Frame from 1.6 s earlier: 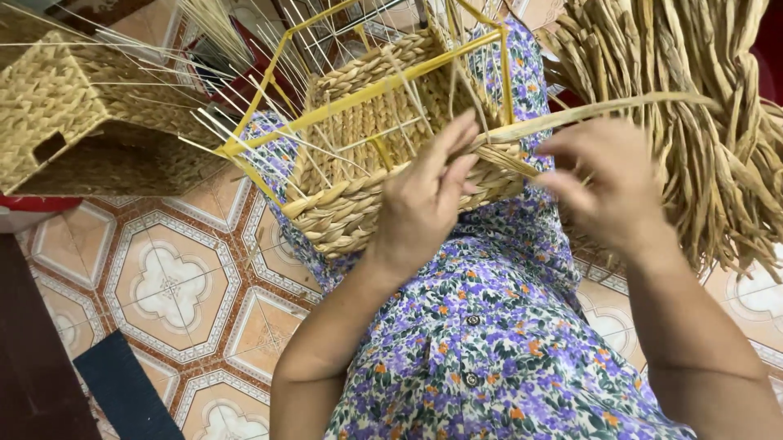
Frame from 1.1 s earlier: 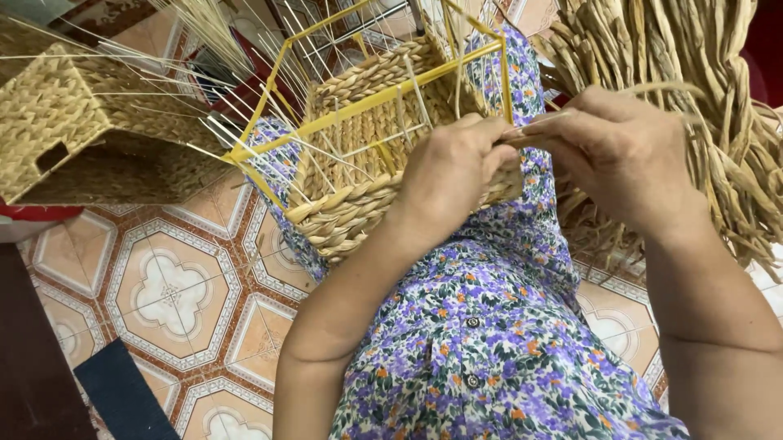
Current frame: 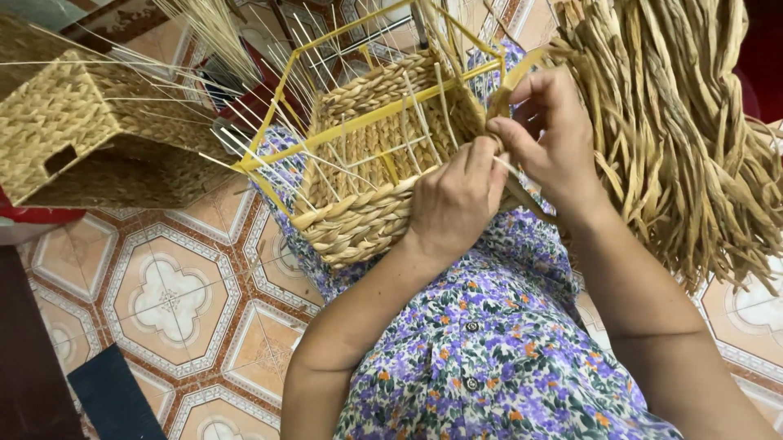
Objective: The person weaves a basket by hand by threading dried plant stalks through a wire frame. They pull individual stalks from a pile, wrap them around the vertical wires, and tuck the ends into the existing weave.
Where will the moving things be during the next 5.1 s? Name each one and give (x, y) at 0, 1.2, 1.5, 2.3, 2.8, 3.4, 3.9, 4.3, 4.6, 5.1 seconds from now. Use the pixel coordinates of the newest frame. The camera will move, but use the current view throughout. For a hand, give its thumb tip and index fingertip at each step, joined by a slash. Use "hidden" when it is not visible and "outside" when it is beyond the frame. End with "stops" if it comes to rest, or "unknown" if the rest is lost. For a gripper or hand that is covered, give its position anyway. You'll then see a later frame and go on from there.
partly woven basket with yellow wire frame: (385, 147) (394, 149) (394, 149) (399, 151) (396, 147) (391, 148) (334, 144) (437, 120) (422, 131) (412, 127)
short thick dried stalk: (526, 198) (541, 206) (541, 206) (541, 206) (541, 206) (516, 123) (498, 62) (333, 93) (370, 129) (399, 193)
long thin dried stalk: (520, 71) (542, 288) (462, 203) (532, 89) (642, 97) (659, 71) (528, 43) (482, 205) (371, 296) (371, 296)
long thin dried stalk: hidden (557, 91) (557, 117) (577, 113) (655, 90) (685, 48) (548, 27) (493, 188) (479, 217) (451, 217)
left hand: (508, 159)/(491, 155) (282, 197)/(278, 176) (201, 241)/(189, 220) (283, 215)/(281, 199) (502, 168)/(522, 143) (526, 133)/(512, 120) (416, 94)/(410, 93) (250, 186)/(236, 185) (282, 193)/(275, 171) (288, 192)/(282, 185)
right hand: (499, 121)/(520, 101) (541, 109)/(542, 99) (582, 72)/(580, 84) (631, 64)/(623, 70) (757, 85)/(703, 98) (527, 107)/(525, 100) (543, 129)/(539, 115) (583, 71)/(592, 54) (532, 106)/(542, 88) (411, 172)/(403, 169)

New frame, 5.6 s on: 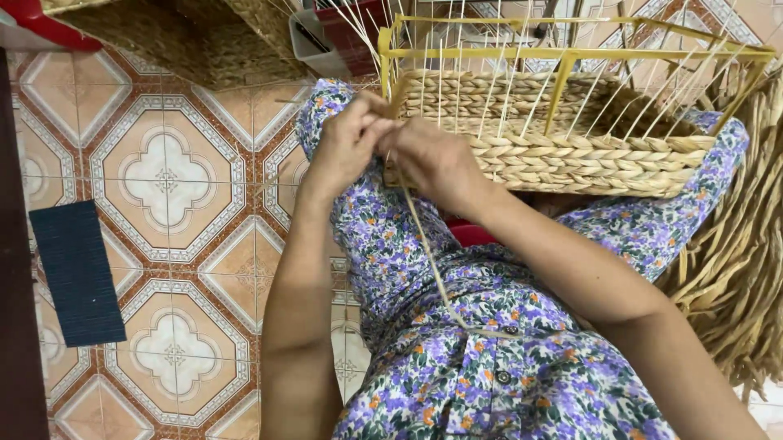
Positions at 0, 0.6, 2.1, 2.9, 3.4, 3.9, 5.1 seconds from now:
short thick dried stalk: (399, 95) hidden (441, 146) (472, 161) (516, 179) (492, 137) (487, 132)
long thin dried stalk: (434, 269) (446, 262) (530, 19) (625, 115) (566, 142) hidden (499, 168)
long thin dried stalk: (485, 184) (439, 131) (601, 30) (637, 109) (577, 145) hidden hidden
left hand: (390, 117)/(391, 115) (396, 111)/(405, 109) (423, 118)/(425, 123) (426, 111)/(435, 120) (394, 112)/(395, 95) (438, 124)/(440, 118) (431, 114)/(433, 104)
right hand: (400, 146)/(393, 138) (427, 167)/(450, 148) (461, 148)/(461, 114) (521, 159)/(553, 162) (651, 166)/(656, 146) (526, 146)/(533, 137) (515, 139)/(536, 135)

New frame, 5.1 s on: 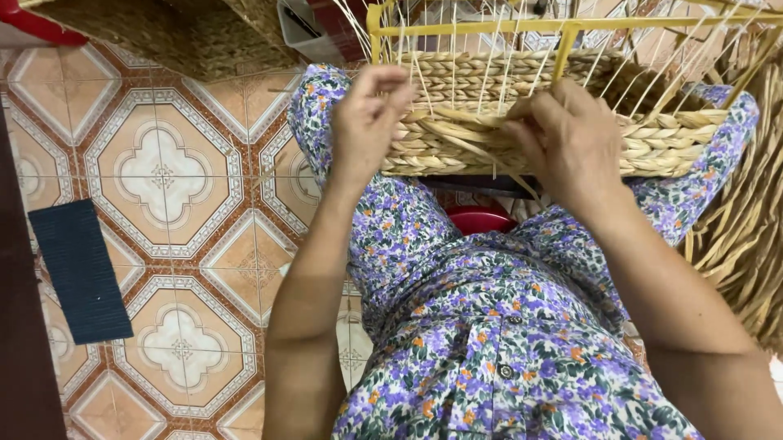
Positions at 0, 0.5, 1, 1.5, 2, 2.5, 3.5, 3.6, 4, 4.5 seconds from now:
short thick dried stalk: (477, 120) (483, 127) (468, 129) (450, 131) (505, 171) (472, 154) (534, 113) (540, 108) (506, 125) (523, 131)
long thin dried stalk: (489, 156) (489, 144) (561, 87) (568, 79) (551, 134) (511, 173) (511, 173) (511, 173) (511, 173) (534, 153)
left hand: (418, 104)/(420, 94) (440, 113)/(444, 111) (442, 112)/(439, 109) (454, 107)/(455, 108) (447, 103)/(457, 96) (447, 100)/(450, 96) (467, 103)/(464, 105) (474, 107)/(470, 108) (462, 105)/(465, 102) (485, 132)/(489, 120)
right hand: (504, 126)/(525, 121) (506, 151)/(511, 139) (483, 129)/(482, 110) (487, 137)/(479, 125) (576, 149)/(599, 145) (515, 187)/(493, 170) (475, 134)/(478, 120) (494, 129)/(501, 104) (524, 143)/(548, 125) (544, 165)/(546, 161)

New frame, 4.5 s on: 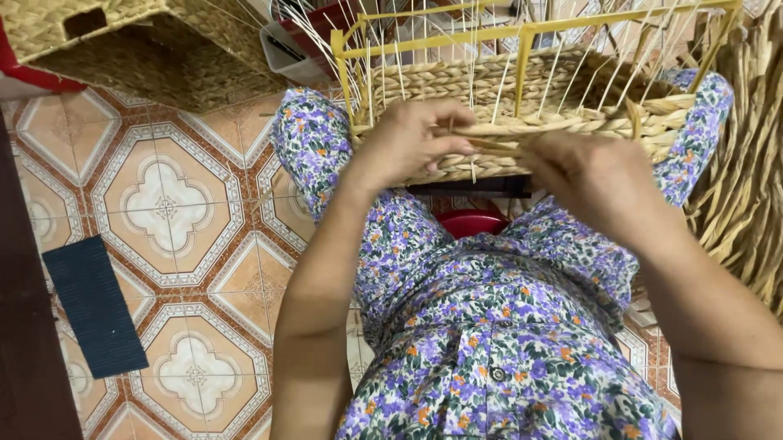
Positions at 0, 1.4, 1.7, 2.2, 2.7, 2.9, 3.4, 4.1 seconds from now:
short thick dried stalk: (502, 128) (500, 176) (499, 167) (499, 167) (489, 169) (512, 122) (492, 70) (518, 121)
long thin dried stalk: (508, 149) (536, 114) (541, 126) (612, 105) (627, 102) stops
left hand: (465, 132)/(468, 120) (471, 128)/(481, 118) (464, 109)/(467, 102) (468, 114)/(467, 94) (484, 109)/(482, 104) (475, 118)/(483, 111) (474, 108)/(474, 107) (460, 99)/(459, 84)
right hand: (523, 160)/(526, 156) (535, 126)/(546, 99) (544, 138)/(558, 125) (524, 154)/(513, 136) (494, 184)/(491, 161) (522, 137)/(513, 132) (489, 133)/(494, 127) (554, 152)/(578, 136)

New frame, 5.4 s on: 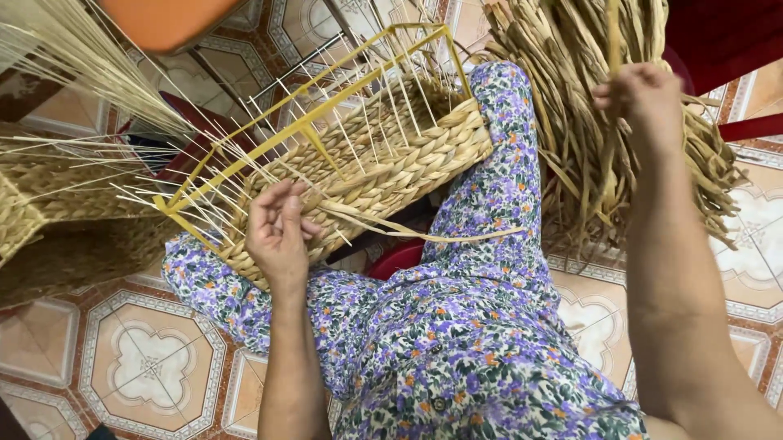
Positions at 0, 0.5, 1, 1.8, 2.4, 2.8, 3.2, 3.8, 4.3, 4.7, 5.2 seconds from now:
partly woven basket with yellow wire frame: (336, 159) (325, 176) (325, 176) (331, 172) (337, 168) (343, 166) (332, 170) (344, 164) (345, 166) (331, 170) (332, 169)
long thin dried stalk: (416, 233) (416, 233) (416, 233) (416, 233) (333, 220) (315, 148) (260, 133) (260, 148) (250, 157) (353, 118) (313, 137)
long wide dried stalk: (613, 79) (529, 170) (453, 176) (438, 149) (447, 156) (486, 152) (452, 168) (392, 185) (388, 190) (410, 200) (408, 176)
left hand: (296, 198)/(294, 187) (387, 247)/(367, 199) (336, 227)/(331, 214) (326, 212)/(319, 210) (320, 177)/(308, 166) (340, 172)/(332, 176) (332, 186)/(324, 192) (338, 178)/(340, 173) (335, 178)/(339, 166) (333, 201)/(338, 181) (354, 185)/(361, 176)
right hand: (621, 71)/(615, 72) (580, 173)/(573, 161) (363, 233)/(361, 213) (334, 193)/(331, 177) (358, 230)/(358, 207) (342, 164)/(350, 156) (316, 177)/(315, 170) (358, 144)/(352, 141) (358, 152)/(342, 148) (444, 121)/(447, 106) (415, 177)/(423, 173)

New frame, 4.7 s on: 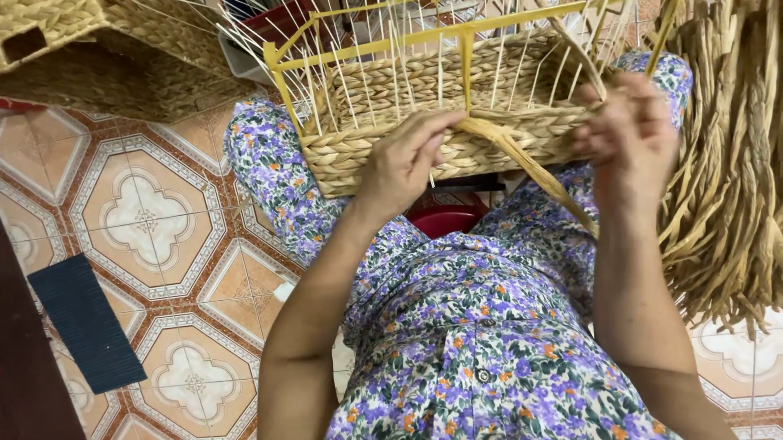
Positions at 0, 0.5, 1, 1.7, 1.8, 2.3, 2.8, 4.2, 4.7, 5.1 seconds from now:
long wide dried stalk: (538, 174) (537, 146) (606, 49) (632, 104) (635, 74) (584, 112) (634, 108) (723, 135) stops
left hand: (445, 139)/(462, 119) (470, 131)/(485, 124) (483, 114)/(477, 104) (469, 121)/(476, 107) (471, 110)/(475, 103) (501, 113)/(515, 99) (488, 92)/(489, 90) (513, 120)/(517, 110) (529, 107)/(538, 97) (521, 105)/(524, 107)
right hand: (611, 104)/(625, 88) (541, 151)/(548, 150) (522, 132)/(529, 97) (506, 87)/(503, 75) (524, 88)/(514, 86) (573, 124)/(589, 100) (503, 153)/(519, 140) (565, 111)/(568, 91) (554, 122)/(579, 122) (538, 108)/(551, 106)

